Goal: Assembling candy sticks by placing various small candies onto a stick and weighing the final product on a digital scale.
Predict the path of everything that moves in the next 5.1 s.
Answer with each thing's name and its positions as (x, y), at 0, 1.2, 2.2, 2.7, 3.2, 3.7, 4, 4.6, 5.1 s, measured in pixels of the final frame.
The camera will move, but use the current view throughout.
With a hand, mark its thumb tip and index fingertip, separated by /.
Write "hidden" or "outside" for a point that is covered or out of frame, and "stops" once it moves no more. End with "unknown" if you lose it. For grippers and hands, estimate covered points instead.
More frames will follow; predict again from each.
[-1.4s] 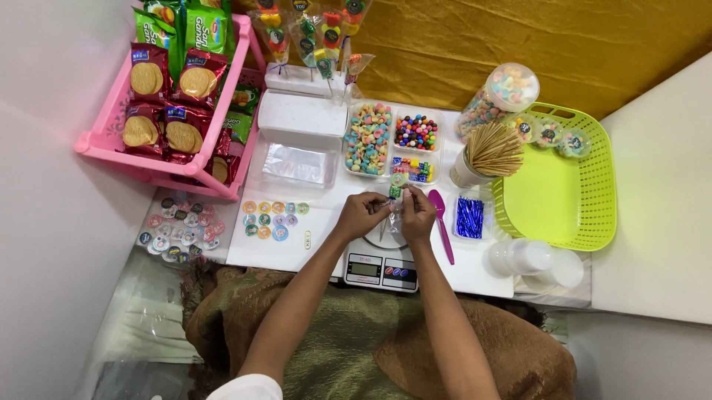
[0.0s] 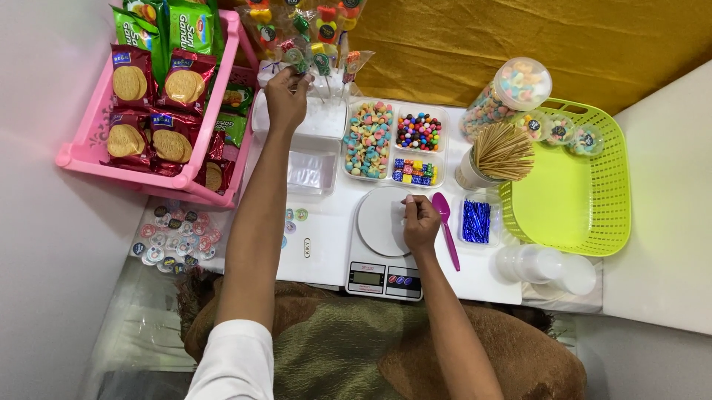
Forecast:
wrapped candy skewer with green sticker: (294, 58) (303, 54) (301, 53) (300, 53) (302, 53) (301, 53) (302, 53) (306, 56) (309, 58)

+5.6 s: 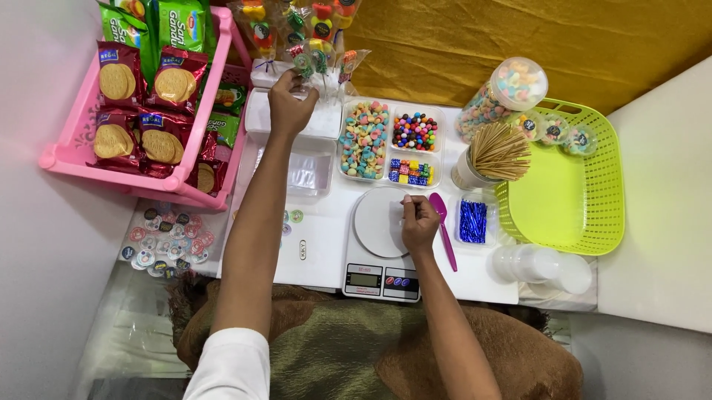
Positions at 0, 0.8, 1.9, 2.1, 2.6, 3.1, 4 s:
left hand: (316, 87)/(307, 72) (384, 208)/(380, 191) (388, 226)/(392, 220) stops
right hand: (408, 197)/(403, 202) (408, 197)/(402, 207) (406, 199)/(400, 210) (407, 200)/(401, 209) (433, 182)/(434, 182) (486, 144)/(486, 140) (537, 145)/(537, 147)

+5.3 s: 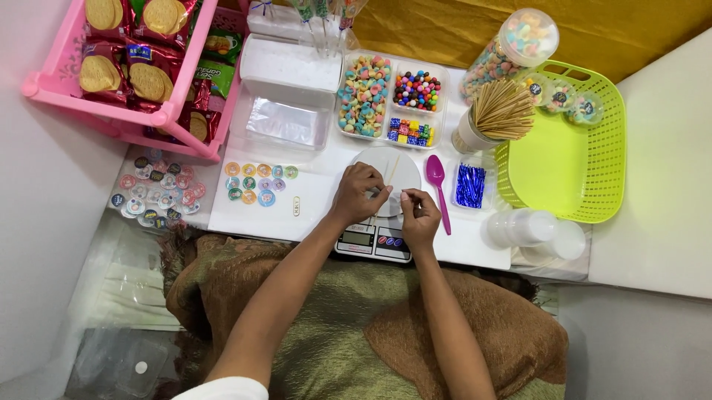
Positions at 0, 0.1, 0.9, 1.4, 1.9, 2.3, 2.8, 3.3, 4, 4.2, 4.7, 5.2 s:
orange cube candy: hidden hidden hidden (420, 127) (395, 152) (400, 158) (399, 157) (400, 151) (399, 152) (399, 152) (397, 152) (393, 154)
right hand: (404, 193)/(404, 193) (403, 192)/(401, 192) (419, 137)/(418, 133) (417, 124)/(421, 121) (402, 155)/(398, 138) (402, 156)/(403, 143) (401, 153)/(404, 150) (402, 151)/(406, 144) (405, 150)/(403, 143) (404, 151)/(402, 145) (402, 151)/(400, 144) (398, 152)/(396, 146)

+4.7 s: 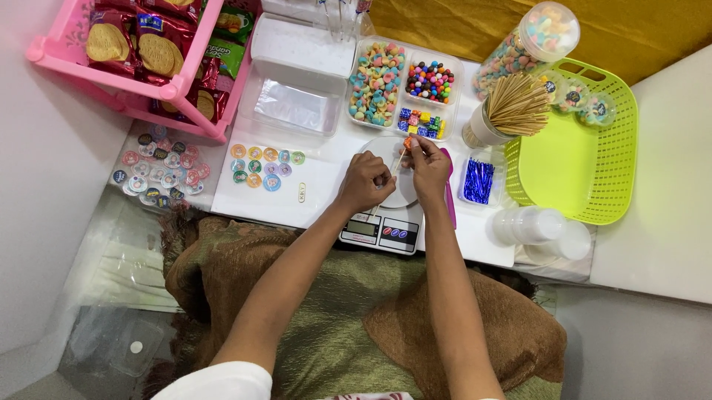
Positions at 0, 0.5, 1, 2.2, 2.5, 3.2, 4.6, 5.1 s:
orange cube candy: (408, 143) (404, 144) (401, 146) (395, 149) (397, 150) (400, 146) (378, 154) (375, 148)
left hand: (394, 179)/(385, 184) (394, 177)/(385, 184) (395, 175)/(386, 182) (393, 171)/(386, 177) (394, 172)/(386, 178) (397, 171)/(390, 172) (370, 146)/(376, 152) (374, 144)/(377, 150)
right hand: (414, 142)/(411, 136) (409, 143)/(407, 137) (405, 143)/(404, 136) (397, 147)/(399, 140) (400, 146)/(403, 135) (397, 148)/(397, 142) (375, 167)/(382, 166) (380, 168)/(384, 164)

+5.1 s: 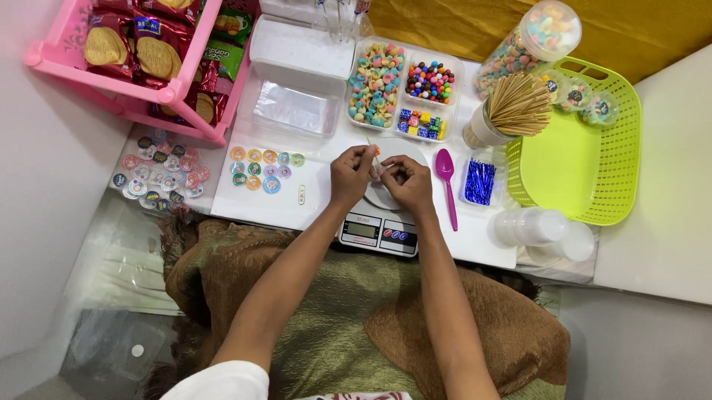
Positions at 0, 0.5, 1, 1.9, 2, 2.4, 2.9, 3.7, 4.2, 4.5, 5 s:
left hand: (373, 147)/(376, 153) (386, 143)/(384, 143) (388, 146)/(386, 146) stops
right hand: (379, 172)/(383, 167) (384, 168)/(386, 170) (383, 169)/(388, 172) (382, 173)/(389, 173) (382, 174)/(389, 173) (381, 175)/(389, 175) (384, 174)/(389, 175) (391, 163)/(395, 163) stops

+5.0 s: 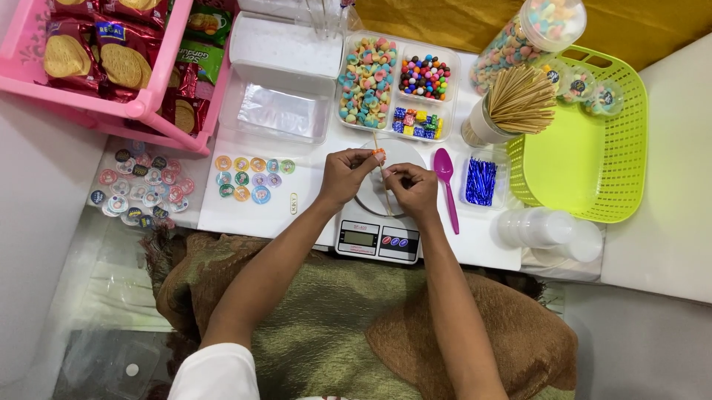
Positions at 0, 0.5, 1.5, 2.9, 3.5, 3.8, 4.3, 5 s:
wooden skewer: (384, 177) (381, 175) (382, 174) (382, 176) (383, 183) (383, 185) (382, 191) (383, 192)
orange cube candy: (379, 153) (380, 156) (380, 154) (382, 157) (389, 166) (390, 170) (391, 176) (392, 177)
yellow cube candy: hidden hidden (422, 115) (397, 168) (412, 147) (407, 150) stops
left hand: (384, 156)/(381, 154) (383, 158)/(380, 158) (385, 158)/(382, 156) (387, 161)/(383, 159) (391, 170)/(387, 168) (392, 174)/(388, 170) (390, 182)/(389, 178) (391, 181)/(388, 180)
right hand: (382, 171)/(384, 172) (400, 147)/(399, 146) (421, 122)/(429, 115) (390, 173)/(397, 161) (403, 144)/(404, 134) (400, 146)/(397, 138) (412, 145)/(406, 135) (410, 143)/(410, 141)

